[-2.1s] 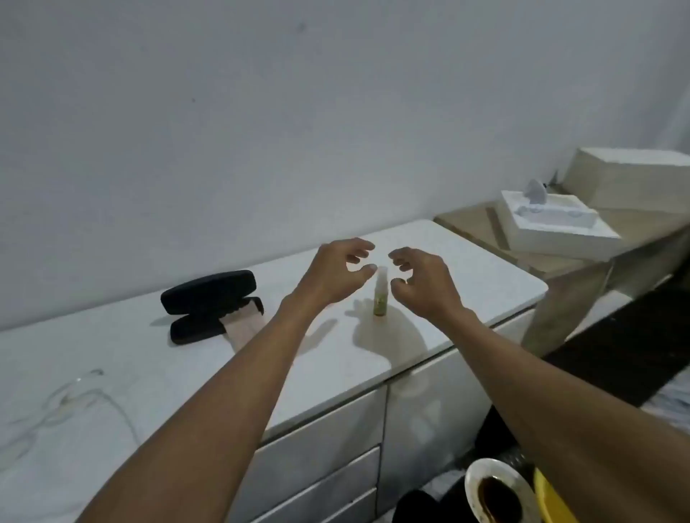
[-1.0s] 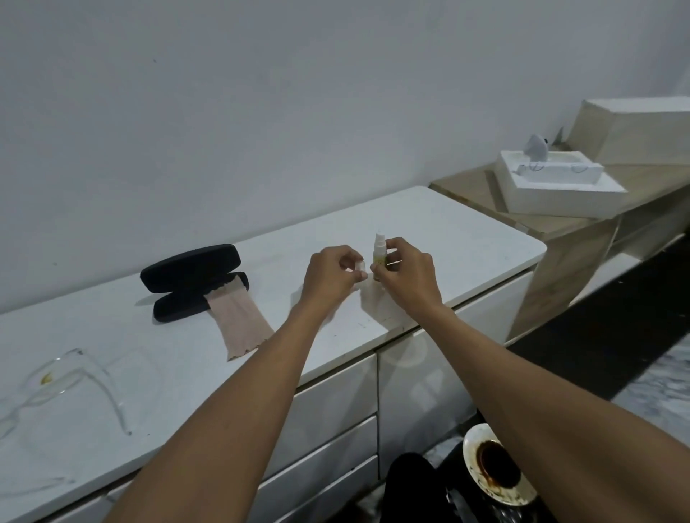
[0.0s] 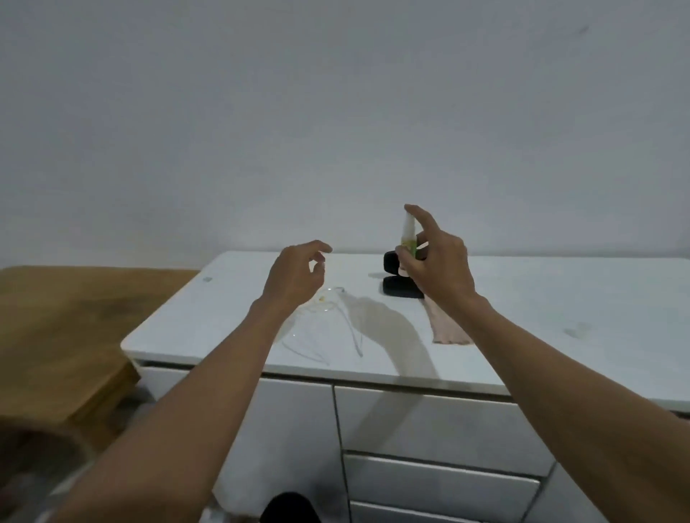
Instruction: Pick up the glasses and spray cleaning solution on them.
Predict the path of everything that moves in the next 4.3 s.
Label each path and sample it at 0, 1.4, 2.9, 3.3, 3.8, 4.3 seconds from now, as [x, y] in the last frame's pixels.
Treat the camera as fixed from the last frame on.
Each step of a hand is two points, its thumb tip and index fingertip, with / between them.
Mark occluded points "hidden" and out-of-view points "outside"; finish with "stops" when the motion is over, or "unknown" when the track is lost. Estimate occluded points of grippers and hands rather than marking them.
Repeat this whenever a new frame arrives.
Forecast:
small spray bottle with green label: [409, 242] [376, 273] hidden [342, 244] [316, 245] [318, 252]
clear-framed glasses: [313, 305] [310, 258] [312, 248] stops
left hand: [317, 266]/[329, 253] [275, 266]/[276, 261] [273, 252]/[270, 245] stops
right hand: [402, 246]/[407, 206] [372, 275]/[365, 241] [341, 244]/[334, 226] [344, 243]/[339, 232] [315, 246]/[305, 227] [317, 250]/[311, 233]

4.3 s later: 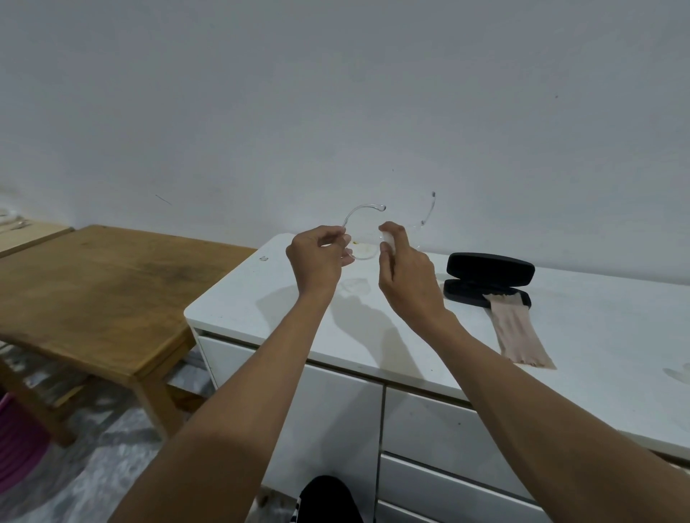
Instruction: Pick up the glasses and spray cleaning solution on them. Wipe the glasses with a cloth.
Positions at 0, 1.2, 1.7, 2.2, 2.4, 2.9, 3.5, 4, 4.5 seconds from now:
small spray bottle with green label: [389, 246] [427, 257] [393, 260] [447, 270] [531, 263] outside outside outside outside
clear-framed glasses: [377, 244] [385, 226] [391, 227] [397, 234] [418, 242] [539, 287] [545, 290] [478, 280] [482, 282]
beige cleaning cloth: [519, 332] [519, 332] [519, 332] [519, 332] [519, 332] [519, 332] [519, 332] [519, 332] [507, 323]
left hand: [344, 240]/[342, 233] [345, 228]/[343, 222] [349, 228]/[347, 224] [358, 235]/[356, 230] [380, 242]/[379, 235] [488, 277]/[491, 271] [496, 279]/[498, 274] [437, 276]/[438, 271] [441, 277]/[443, 273]
right hand: [388, 244]/[384, 225] [425, 239]/[420, 230] [390, 241]/[385, 238] [446, 260]/[449, 250] [522, 257]/[527, 255] outside outside [520, 346]/[510, 334] [507, 338]/[510, 346]

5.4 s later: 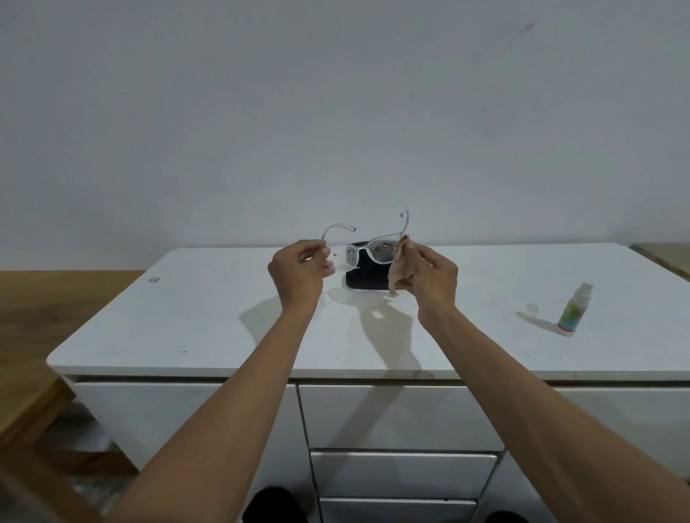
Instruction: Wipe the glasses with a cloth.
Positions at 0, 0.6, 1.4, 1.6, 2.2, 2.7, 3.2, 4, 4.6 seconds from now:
clear-framed glasses: [362, 250] [370, 241] [372, 238] [372, 234] [358, 241] [360, 233] [358, 244] [353, 250] [359, 238]
beige cleaning cloth: [400, 265] [383, 252] [383, 244] [382, 235] [383, 259] [370, 244] [386, 260] [371, 270] [371, 236]
left hand: [324, 253]/[324, 247] [328, 244]/[330, 241] [331, 243]/[333, 242] [331, 241]/[333, 241] [316, 243]/[316, 243] [319, 235]/[320, 236] [313, 241]/[315, 243] [312, 244]/[312, 247] [316, 237]/[318, 240]
right hand: [406, 244]/[394, 262] [397, 236]/[398, 224] [395, 227]/[400, 215] [389, 225]/[394, 208] [391, 236]/[386, 233] [373, 219]/[375, 215] [390, 235]/[386, 234] [373, 257]/[377, 262] [373, 225]/[378, 225]

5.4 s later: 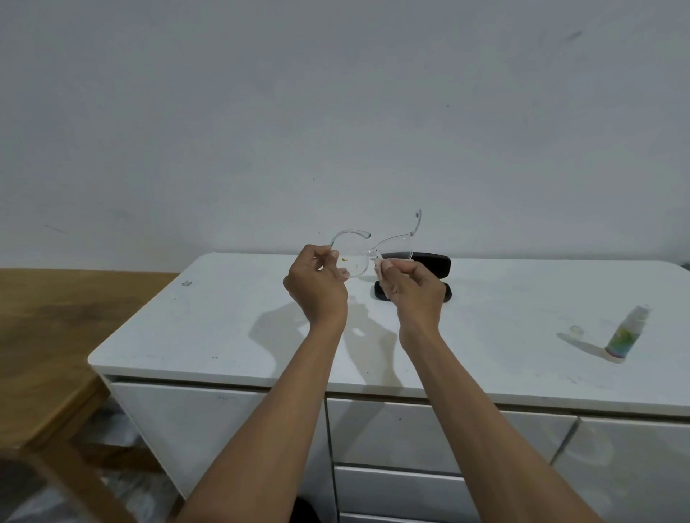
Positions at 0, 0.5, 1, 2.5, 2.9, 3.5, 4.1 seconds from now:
clear-framed glasses: [373, 256] [375, 250] [381, 240] [380, 243] [378, 241] [380, 240] [365, 254]
beige cleaning cloth: [382, 271] [354, 267] [358, 256] [360, 257] [352, 253] [359, 253] [345, 283]
left hand: [329, 259]/[333, 258] [337, 260]/[340, 257] [348, 254]/[352, 255] [341, 252]/[343, 256] [341, 252]/[344, 256] [343, 250]/[345, 255] [327, 265]/[325, 267]
right hand: [384, 268]/[385, 269] [368, 262]/[363, 251] [364, 256]/[362, 243] [363, 243]/[365, 243] [352, 256]/[353, 245] [361, 244]/[361, 243] [349, 267]/[345, 273]

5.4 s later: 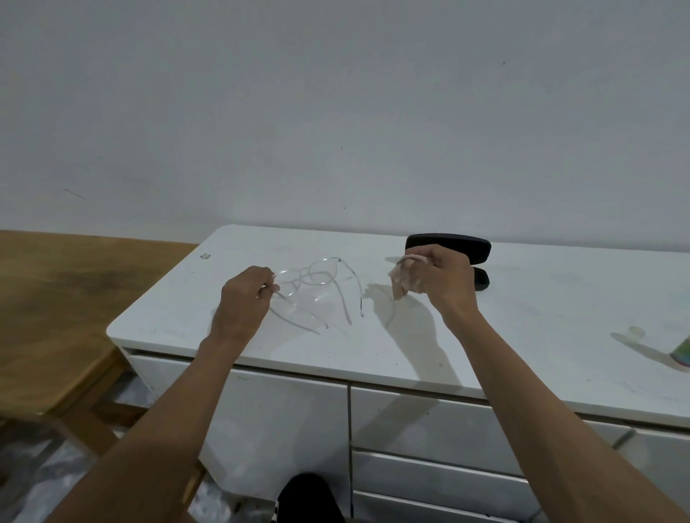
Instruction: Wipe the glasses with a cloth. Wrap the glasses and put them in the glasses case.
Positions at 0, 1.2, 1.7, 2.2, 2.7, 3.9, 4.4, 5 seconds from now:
beige cleaning cloth: [404, 276] [495, 253] [481, 257] [481, 262] [463, 251] [451, 334] stops
left hand: [263, 289]/[269, 284] [483, 220]/[474, 227] [484, 200]/[462, 220] [437, 243]/[432, 233] [416, 224]/[423, 220] [435, 351]/[428, 299] [432, 345]/[425, 292] [268, 317]/[282, 301]
right hand: [411, 265]/[403, 259] [500, 221]/[508, 227] [480, 222]/[474, 226] [520, 219]/[517, 219] [508, 222]/[500, 221] [455, 341]/[455, 303] [458, 339]/[449, 297] [369, 297]/[349, 282]

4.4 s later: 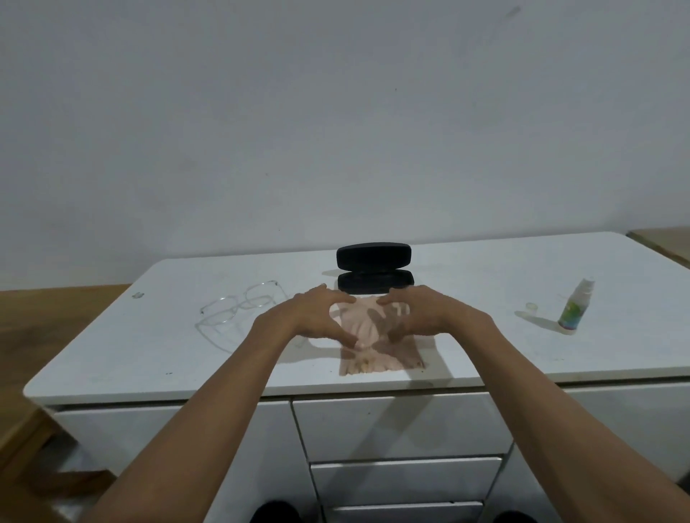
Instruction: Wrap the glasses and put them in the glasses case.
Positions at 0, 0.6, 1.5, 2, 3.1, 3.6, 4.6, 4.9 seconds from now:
clear-framed glasses: [241, 303] [241, 303] [307, 293] [369, 318] [375, 327] stops
left hand: [361, 348]/[355, 299] [203, 348]/[216, 330] [277, 271]/[279, 267] [336, 293]/[337, 288] [343, 304]/[345, 296] [349, 310]/[348, 306] [339, 277]/[355, 307] [342, 255]/[363, 323]
right hand: [386, 339]/[378, 301] [303, 312]/[283, 301] [355, 255]/[347, 247] [416, 275]/[411, 269] [407, 297]/[404, 295] [402, 300]/[405, 301] [428, 309]/[401, 308] [437, 311]/[396, 313]

